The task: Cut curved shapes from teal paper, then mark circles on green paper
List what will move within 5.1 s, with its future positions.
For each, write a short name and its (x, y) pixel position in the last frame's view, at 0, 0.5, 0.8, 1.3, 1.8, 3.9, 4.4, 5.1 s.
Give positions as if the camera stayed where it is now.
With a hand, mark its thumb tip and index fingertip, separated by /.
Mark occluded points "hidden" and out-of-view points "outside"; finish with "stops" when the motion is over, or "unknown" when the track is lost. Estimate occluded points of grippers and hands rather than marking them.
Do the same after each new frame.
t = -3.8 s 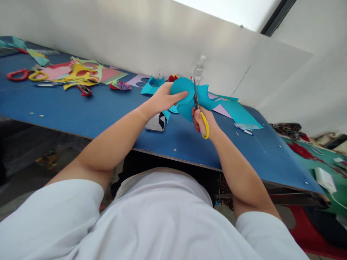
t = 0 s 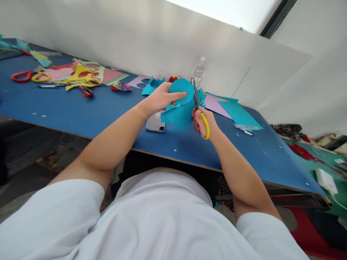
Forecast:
scissors with yellow and red handles: hidden (199, 112) (199, 112) (199, 111) (207, 109) (240, 93) (237, 96) (225, 103)
teal paper sheet with curved cutouts: (181, 116) (180, 120) (180, 120) (188, 136) (188, 136) (203, 118) (204, 108) (199, 98)
teal paper circle: (182, 92) (180, 90) (179, 90) (179, 90) (180, 95) (177, 107) stops
left hand: (187, 96)/(175, 99) (185, 95)/(176, 97) (183, 95)/(174, 97) (182, 95)/(175, 97) (182, 99)/(175, 100) (189, 148)/(176, 149) (201, 112)/(189, 119) (202, 104)/(190, 109)

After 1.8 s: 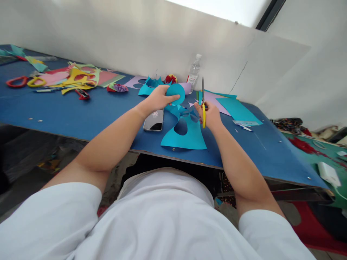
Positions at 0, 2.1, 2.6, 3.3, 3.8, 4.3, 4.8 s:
scissors with yellow and red handles: (204, 107) (236, 89) (234, 92) (221, 100) (209, 103) (205, 103) (204, 101)
teal paper sheet with curved cutouts: (187, 134) (200, 116) (200, 105) (194, 95) (183, 94) (183, 92) (176, 85)
teal paper circle: (176, 94) (173, 106) stops
left hand: (178, 98)/(171, 99) (187, 147)/(174, 148) (197, 109)/(186, 118) (198, 101)/(187, 107) (179, 95)/(175, 84) (184, 100)/(182, 93) (178, 88)/(176, 83)
right hand: (189, 101)/(199, 109) (217, 85)/(233, 90) (216, 84)/(225, 93) (201, 95)/(212, 100) (190, 99)/(202, 103) (185, 106)/(198, 103) (190, 99)/(199, 102)

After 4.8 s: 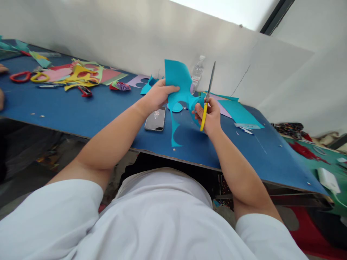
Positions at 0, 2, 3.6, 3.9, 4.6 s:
scissors with yellow and red handles: (207, 103) (199, 108) stops
teal paper sheet with curved cutouts: (180, 85) (185, 86) (185, 107) stops
right hand: (193, 100)/(202, 104) (192, 104)/(189, 108) (192, 105)/(188, 109) stops

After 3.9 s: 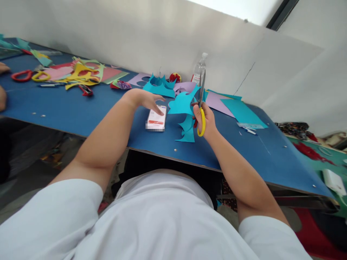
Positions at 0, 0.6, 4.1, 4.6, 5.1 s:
scissors with yellow and red handles: (201, 107) (198, 109) (209, 121) stops
teal paper sheet with curved cutouts: (185, 108) (184, 108) (190, 113) stops
right hand: (193, 105)/(190, 109) (190, 105)/(190, 110) (161, 113)/(164, 106) stops

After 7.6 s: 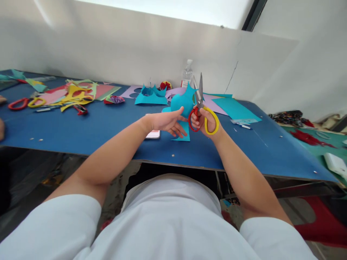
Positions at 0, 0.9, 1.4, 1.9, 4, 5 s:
scissors with yellow and red handles: (201, 108) (197, 112) (196, 112) (199, 110) (212, 106) (220, 104)
teal paper sheet with curved cutouts: (183, 106) (177, 107) (180, 114) (185, 122) (191, 102) (199, 99)
left hand: (189, 107)/(191, 124) (176, 101)/(169, 107) (178, 121)/(175, 109) (176, 122)/(180, 114) (195, 106)/(183, 116) (199, 121)/(186, 112)
right hand: (197, 107)/(194, 108) (197, 112)/(191, 112) (195, 111)/(190, 114) (198, 113)/(192, 109) (197, 106)/(206, 104) (204, 103)/(213, 101)

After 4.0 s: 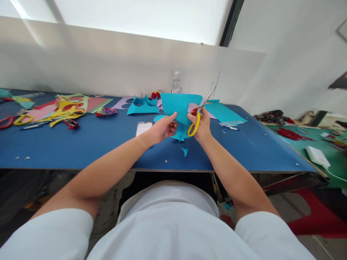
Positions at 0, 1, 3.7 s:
scissors with yellow and red handles: (199, 112) (206, 110) (179, 125)
teal paper sheet with curved cutouts: (181, 110) (187, 107) (167, 87)
left hand: (183, 113)/(174, 123) (189, 127)/(177, 119) (160, 96)/(153, 107)
right hand: (186, 113)/(195, 110) (191, 111)/(200, 108) (170, 127)/(175, 125)

